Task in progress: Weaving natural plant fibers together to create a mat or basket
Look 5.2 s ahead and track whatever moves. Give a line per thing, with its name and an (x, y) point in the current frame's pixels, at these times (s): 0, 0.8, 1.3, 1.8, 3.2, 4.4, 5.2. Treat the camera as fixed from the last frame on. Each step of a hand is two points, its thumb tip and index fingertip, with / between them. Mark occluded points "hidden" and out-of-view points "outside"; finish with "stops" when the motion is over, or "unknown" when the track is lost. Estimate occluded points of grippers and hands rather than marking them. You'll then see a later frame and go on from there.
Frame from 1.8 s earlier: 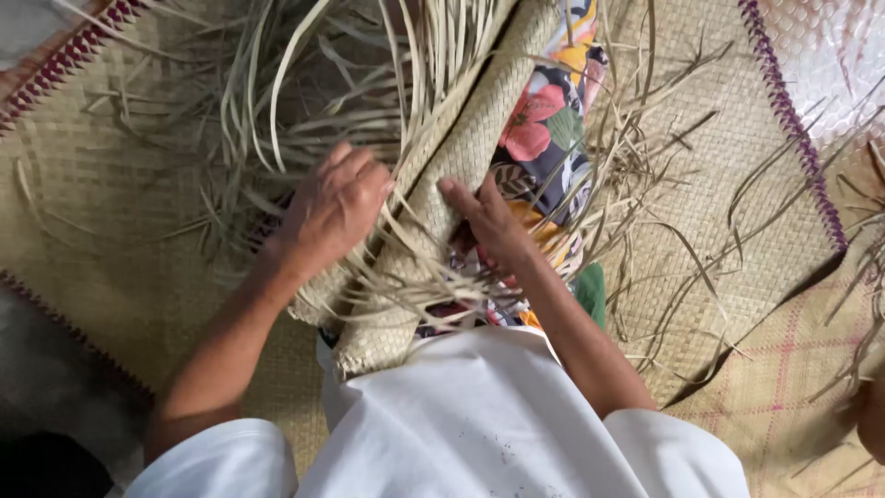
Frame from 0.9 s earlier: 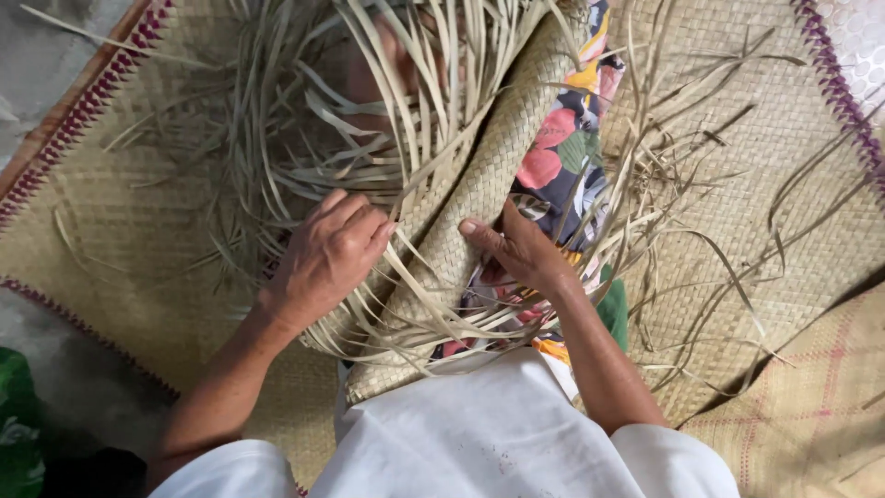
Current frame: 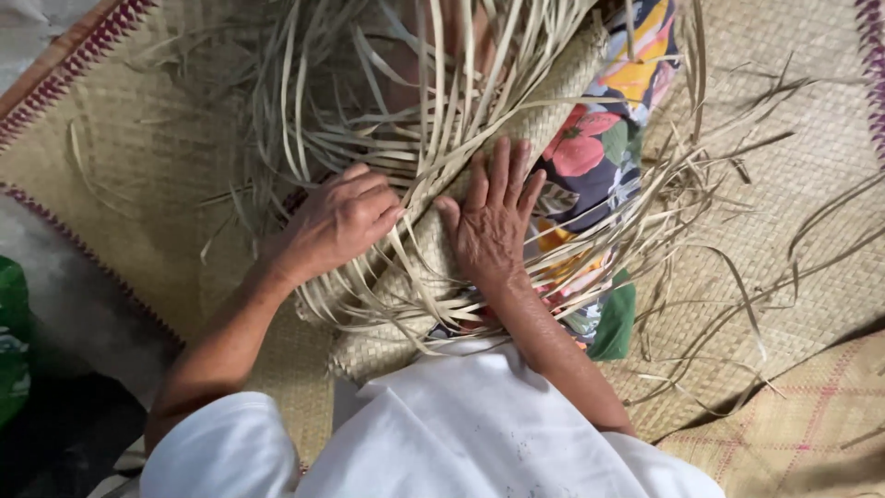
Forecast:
partly woven rolled fiber mat: (445, 201) (472, 145) (460, 157) (489, 186) (486, 186) (509, 181) (501, 186)
left hand: (399, 211)/(392, 213) (424, 202)/(416, 207) (435, 204)/(415, 208) (440, 211)/(425, 215) (444, 195)/(432, 203) (480, 310)/(478, 309) (447, 195)/(444, 201)
right hand: (434, 200)/(476, 153) (422, 196)/(443, 193) (460, 214)/(472, 223) (479, 138)/(475, 145) (651, 236)/(719, 188) (673, 261)/(636, 250) (455, 221)/(466, 213)

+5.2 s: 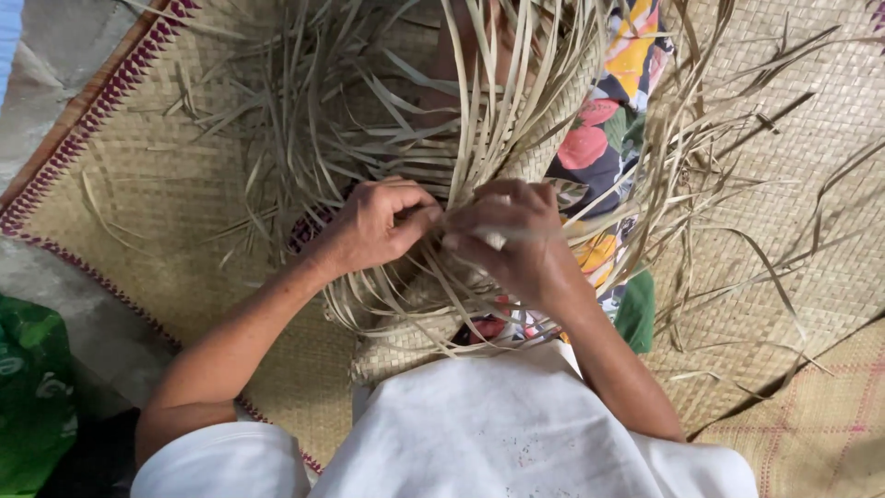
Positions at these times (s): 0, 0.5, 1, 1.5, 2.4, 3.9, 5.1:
left hand: (439, 210)/(437, 216) (444, 210)/(436, 213) (445, 216)/(428, 217) (451, 213)/(445, 205) (448, 206)/(427, 209) (452, 207)/(439, 204) (402, 202)/(393, 201)
right hand: (444, 238)/(455, 228) (440, 238)/(459, 225) (462, 143)/(469, 149) (451, 217)/(465, 195) (710, 207)/(876, 185) (453, 220)/(456, 200) (493, 236)/(481, 210)

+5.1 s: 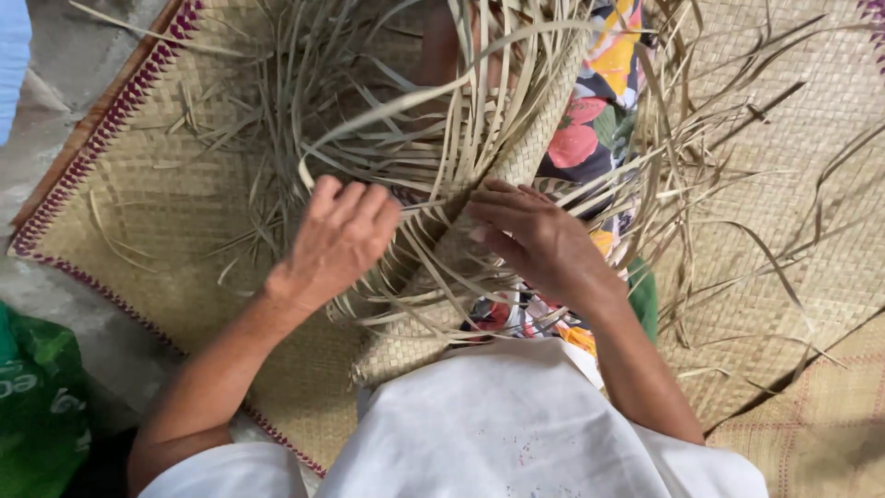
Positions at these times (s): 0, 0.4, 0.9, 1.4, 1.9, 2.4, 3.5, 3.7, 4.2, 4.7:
left hand: (391, 205)/(383, 205) (142, 185)/(155, 187) (424, 211)/(414, 205) (422, 214)/(421, 220) (429, 218)/(419, 226) (434, 208)/(426, 217) (446, 206)/(442, 201) (446, 205)/(441, 201) (445, 193)/(434, 199) (451, 196)/(434, 194)
right hand: (479, 233)/(467, 208) (481, 230)/(471, 207) (472, 241)/(465, 216) (437, 207)/(455, 206) (437, 213)/(456, 209) (450, 235)/(448, 225) (450, 199)/(459, 188) (442, 196)/(460, 190) (455, 275)/(460, 269) unknown

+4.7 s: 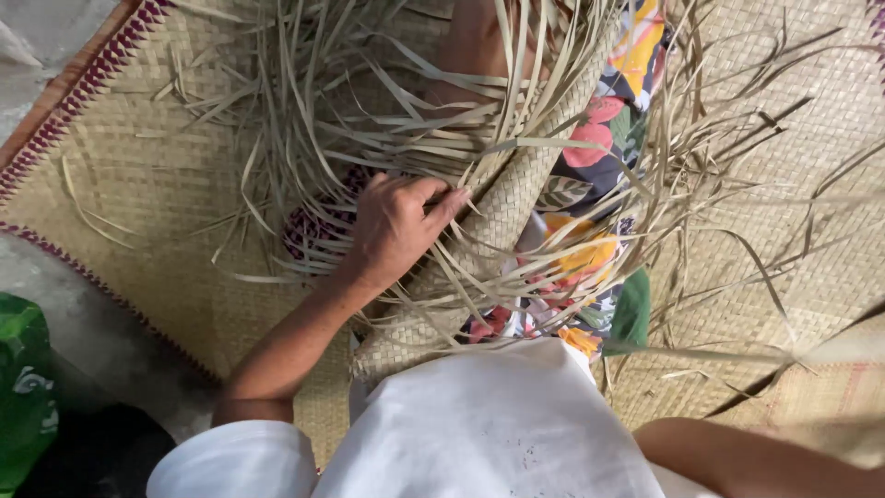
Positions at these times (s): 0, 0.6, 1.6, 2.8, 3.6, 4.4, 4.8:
left hand: (469, 195)/(450, 191) (467, 200)/(463, 187) (450, 197)/(443, 194) (463, 201)/(455, 202) (474, 194)/(465, 188) (476, 178)/(465, 184) (473, 193)/(450, 199)

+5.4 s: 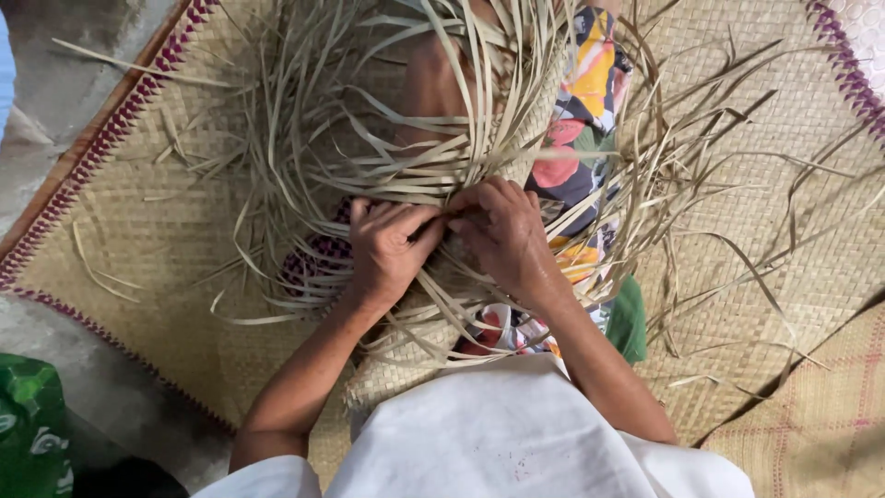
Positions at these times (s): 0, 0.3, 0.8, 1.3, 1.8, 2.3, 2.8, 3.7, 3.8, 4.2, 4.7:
partly woven rolled fiber mat: (467, 205) (466, 201) (477, 209) (484, 217) (484, 217) (475, 212) (480, 215) stops
left hand: (446, 216)/(443, 215) (442, 216)/(443, 216) (450, 218)/(430, 180) (438, 56)/(438, 63) (434, 285)/(465, 291) (431, 232)/(432, 221) (447, 212)/(448, 215) (448, 219)/(439, 218) (455, 213)/(448, 210) (450, 212)/(443, 210) (451, 210)/(438, 210)
right hand: (447, 229)/(452, 205) (451, 231)/(454, 213) (876, 302)/outside (831, 210)/(789, 207) (497, 242)/(473, 226) (457, 200)/(461, 182) (466, 265)/(463, 264) (539, 160)/(546, 146) (483, 210)/(485, 197) (449, 191)/(467, 170) (573, 286)/(574, 278)

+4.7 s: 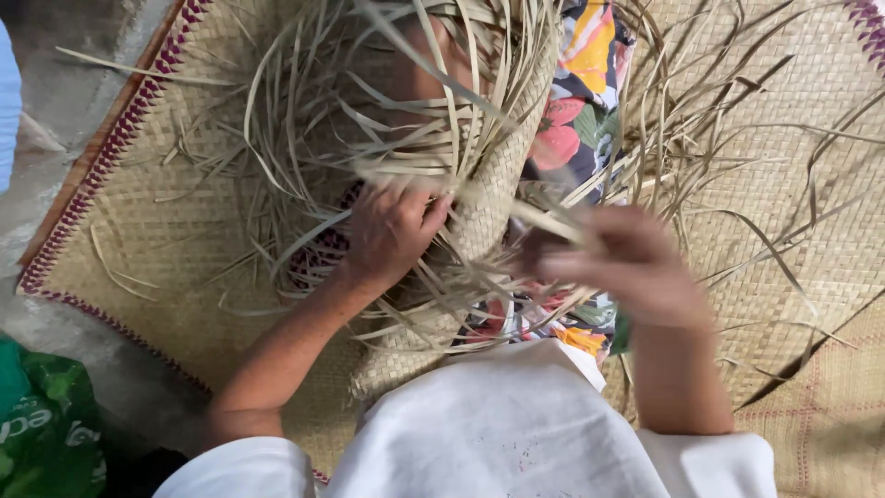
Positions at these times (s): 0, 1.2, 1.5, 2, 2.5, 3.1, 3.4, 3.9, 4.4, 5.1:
partly woven rolled fiber mat: (467, 201) (468, 194) (469, 193) (474, 197) (470, 198) (467, 196) (469, 195) (471, 195) (467, 194) (441, 220)
left hand: (443, 195)/(430, 196) (446, 191)/(435, 191) (464, 269)/(460, 286) (437, 200)/(429, 187) (434, 204)/(429, 203) (438, 194)/(440, 193) (441, 199)/(435, 198) (447, 186)/(444, 184) (449, 184)/(440, 187) (417, 209)/(405, 213)
right hand: (561, 265)/(562, 256) (526, 222)/(529, 208) (748, 200)/(668, 170) (493, 240)/(503, 235) (477, 209)/(484, 183) (452, 207)/(454, 201) (463, 176)/(465, 175) (458, 173)/(472, 164) (460, 155)/(487, 158) (420, 241)/(424, 232)

